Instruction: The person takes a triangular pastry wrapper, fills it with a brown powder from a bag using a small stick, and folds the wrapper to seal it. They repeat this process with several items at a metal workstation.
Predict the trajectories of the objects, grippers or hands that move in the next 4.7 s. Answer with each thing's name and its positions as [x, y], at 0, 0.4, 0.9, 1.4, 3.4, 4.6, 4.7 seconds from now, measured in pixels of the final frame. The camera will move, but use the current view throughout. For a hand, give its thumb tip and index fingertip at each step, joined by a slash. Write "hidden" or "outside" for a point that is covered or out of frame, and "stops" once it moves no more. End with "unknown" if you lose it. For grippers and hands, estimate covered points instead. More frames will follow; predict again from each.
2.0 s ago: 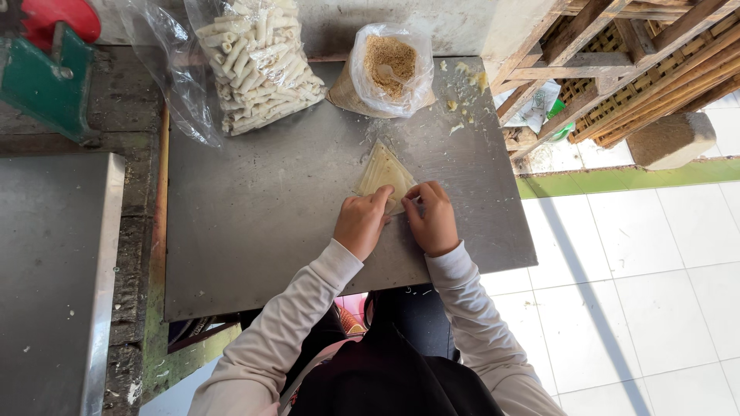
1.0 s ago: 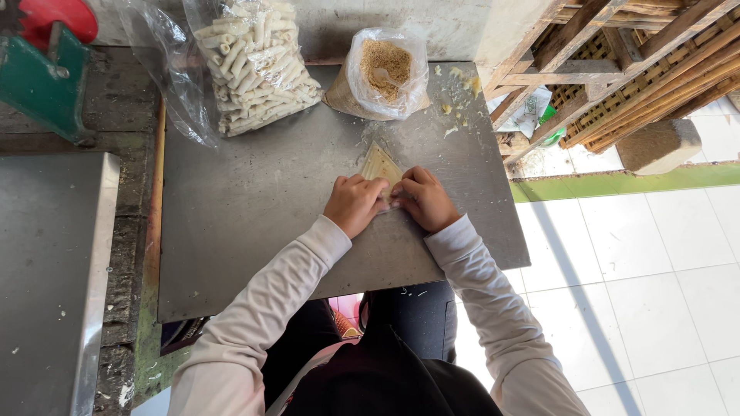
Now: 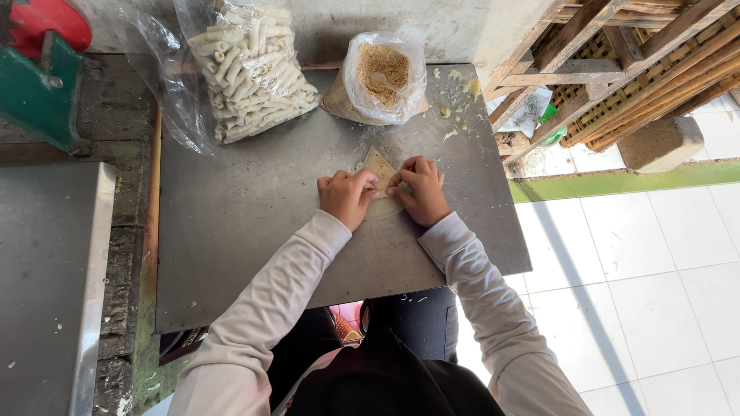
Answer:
left hand: [380, 196]/[375, 183] [377, 193]/[373, 180] [376, 193]/[373, 180] [375, 188]/[364, 170] unknown
right hand: [388, 194]/[393, 187] [389, 193]/[392, 186] [388, 192]/[391, 184] [385, 188]/[390, 176] [400, 153]/[411, 143] [412, 76]/[405, 76] [417, 76]/[408, 77]

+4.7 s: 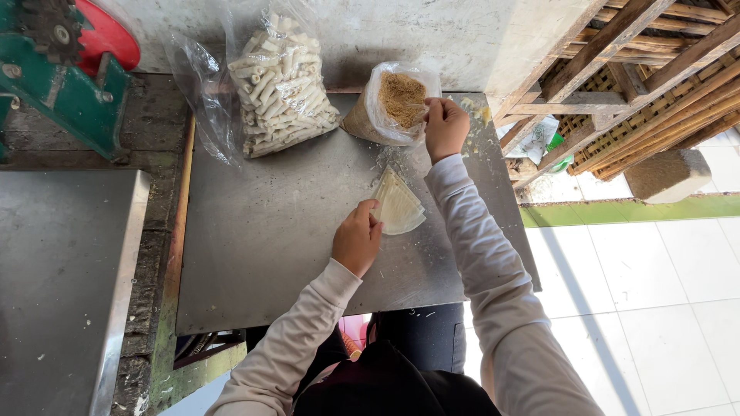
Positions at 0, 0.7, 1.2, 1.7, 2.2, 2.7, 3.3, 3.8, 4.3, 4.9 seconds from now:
small clear plastic spoon: [416, 107] [424, 171] [413, 210] [447, 170] hidden hidden hidden hidden hidden hidden
left hand: [379, 226]/[375, 206] [377, 223]/[370, 202] [377, 220]/[369, 200] [379, 213]/[373, 198] [391, 218]/[384, 197] [395, 217]/[388, 195] [392, 231]/[401, 214] [391, 220]/[393, 202] [393, 214]/[392, 203] [393, 211]/[387, 195]
right hand: [435, 101]/[426, 101] [459, 166]/[448, 167] [441, 206]/[428, 207] [478, 170]/[461, 171] [428, 174]/[434, 173] [413, 218]/[418, 214] [408, 232]/[403, 217] [402, 218]/[406, 210] [402, 216]/[406, 210] [402, 209]/[406, 205]

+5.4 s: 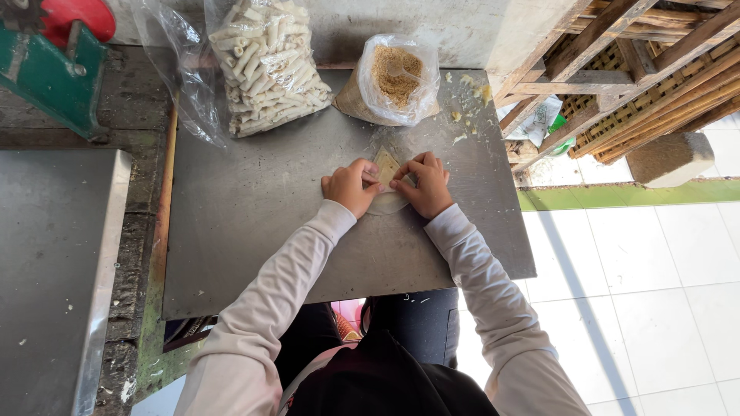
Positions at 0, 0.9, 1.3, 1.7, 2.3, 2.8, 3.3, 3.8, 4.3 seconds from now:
triangular pastry wrapper: [386, 178] [385, 179] [380, 177] [375, 173] [349, 12] [212, 2] stops
triangular pastry wrapper: hidden hidden hidden hidden [379, 172] [379, 172] [381, 177] [374, 176] [356, 201]
left hand: [382, 186]/[378, 174] [379, 188]/[379, 179] [374, 172]/[370, 156] [372, 180]/[370, 162] [371, 180]/[355, 150] [343, 151]/[342, 125] [369, 159]/[374, 138] [364, 167]/[363, 154] [336, 211]/[325, 187]
right hand: [392, 186]/[397, 181] [393, 189]/[394, 183] [382, 167]/[394, 164] [380, 176]/[384, 164] [368, 12]/[368, 6] outside [392, 165]/[385, 149] [385, 155]/[382, 153] [422, 84]/[439, 70]

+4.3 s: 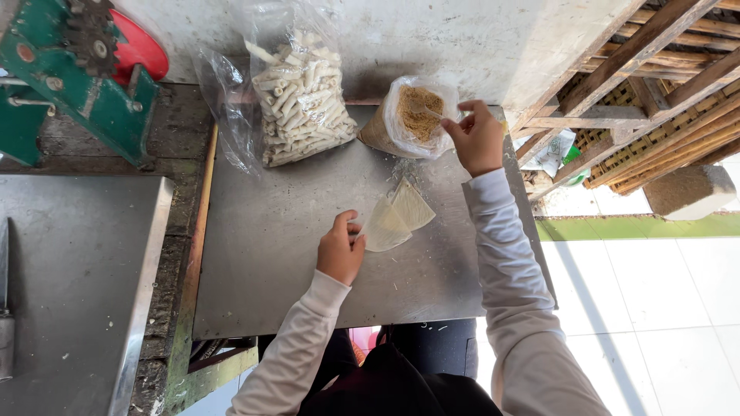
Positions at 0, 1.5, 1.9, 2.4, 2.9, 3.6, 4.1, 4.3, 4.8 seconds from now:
triangular pastry wrapper: [383, 228] [382, 228] [369, 238] [368, 237] [371, 237] [371, 236] [372, 236] [368, 234] [366, 233]
small clear plastic spoon: [431, 113] [417, 185] [381, 234] [392, 237] [434, 127] [423, 107] stops
left hand: [364, 237]/[353, 214] [361, 244]/[355, 222] [344, 251]/[333, 231] [349, 249]/[338, 230] [353, 243]/[347, 227] [362, 248]/[355, 224] [362, 247]/[355, 224] [362, 249]/[356, 225] [359, 262]/[362, 241]
right hand: [447, 119]/[462, 107] [455, 178]/[444, 183] [408, 220]/[398, 224] [419, 228]/[412, 230] [476, 125]/[459, 125] [393, 245]/[396, 239] [390, 242]/[394, 239] [379, 244]/[380, 238] [375, 249]/[370, 242]

